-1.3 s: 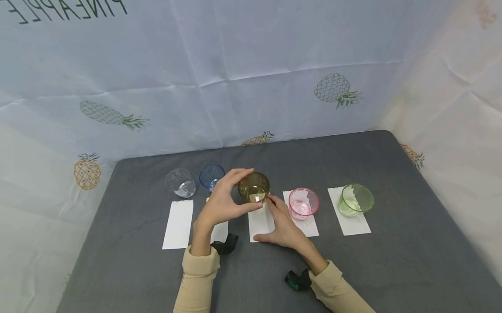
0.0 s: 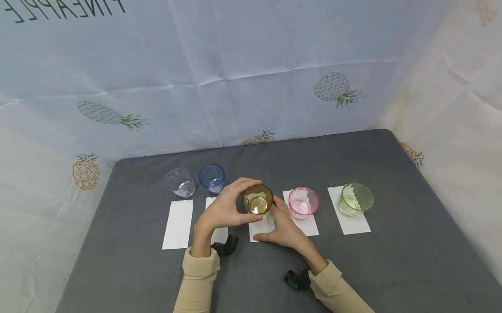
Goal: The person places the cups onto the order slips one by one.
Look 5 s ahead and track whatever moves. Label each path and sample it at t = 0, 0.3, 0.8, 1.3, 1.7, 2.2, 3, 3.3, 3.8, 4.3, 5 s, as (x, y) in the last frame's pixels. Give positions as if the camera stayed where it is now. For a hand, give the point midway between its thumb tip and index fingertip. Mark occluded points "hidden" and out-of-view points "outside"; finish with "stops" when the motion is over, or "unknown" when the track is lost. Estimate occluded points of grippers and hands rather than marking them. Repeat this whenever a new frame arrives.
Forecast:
left hand: (262, 202) (262, 205) (261, 205) (262, 206) (262, 206) (263, 207) (264, 206) (263, 206) (258, 203) (230, 190) (207, 174)
right hand: (257, 220) (256, 220) (256, 220) (257, 219) (257, 219) (257, 219) (257, 219) (258, 216) (261, 208) (255, 207) (223, 211)

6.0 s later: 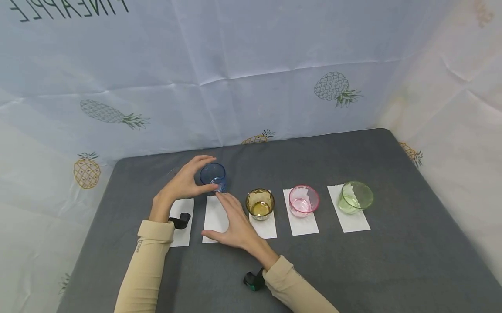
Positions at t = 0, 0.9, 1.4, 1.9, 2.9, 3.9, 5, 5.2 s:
blue glass cup: (213, 177) (213, 177) (213, 177) (213, 178) (211, 181) (205, 198) (205, 203) (206, 204)
left hand: (215, 174) (215, 177) (216, 176) (216, 176) (214, 181) (207, 199) (208, 205) (209, 205)
right hand: (208, 214) (218, 220) unknown

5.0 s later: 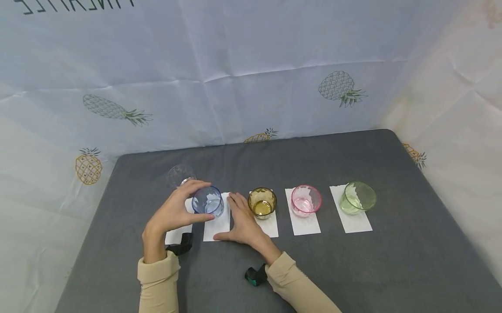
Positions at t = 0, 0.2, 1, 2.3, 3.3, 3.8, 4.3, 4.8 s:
left hand: (210, 203) (212, 204) (216, 208) (216, 208) (215, 204) (207, 196) (183, 182) (179, 178)

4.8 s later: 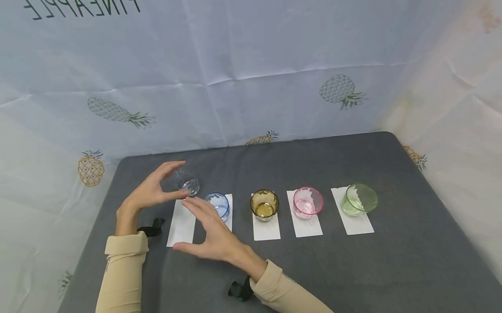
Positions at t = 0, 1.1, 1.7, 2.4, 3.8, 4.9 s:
clear glass cup: (185, 181) (184, 182) (184, 182) (184, 181) (179, 189) (168, 206)
left hand: (182, 179) (180, 181) (179, 180) (181, 180) (175, 191) (164, 209)
right hand: (175, 226) (172, 231) (182, 231) stops

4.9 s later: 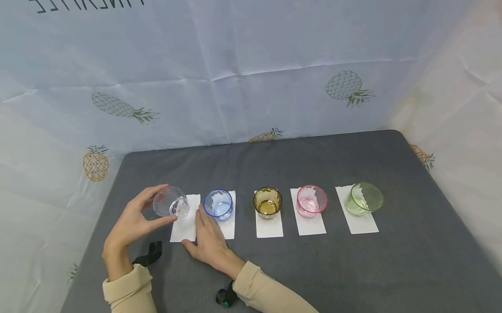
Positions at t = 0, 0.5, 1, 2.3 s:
clear glass cup: (171, 203) (175, 205) (177, 208) (179, 209)
left hand: (168, 205) (172, 208) (174, 209) (179, 208)

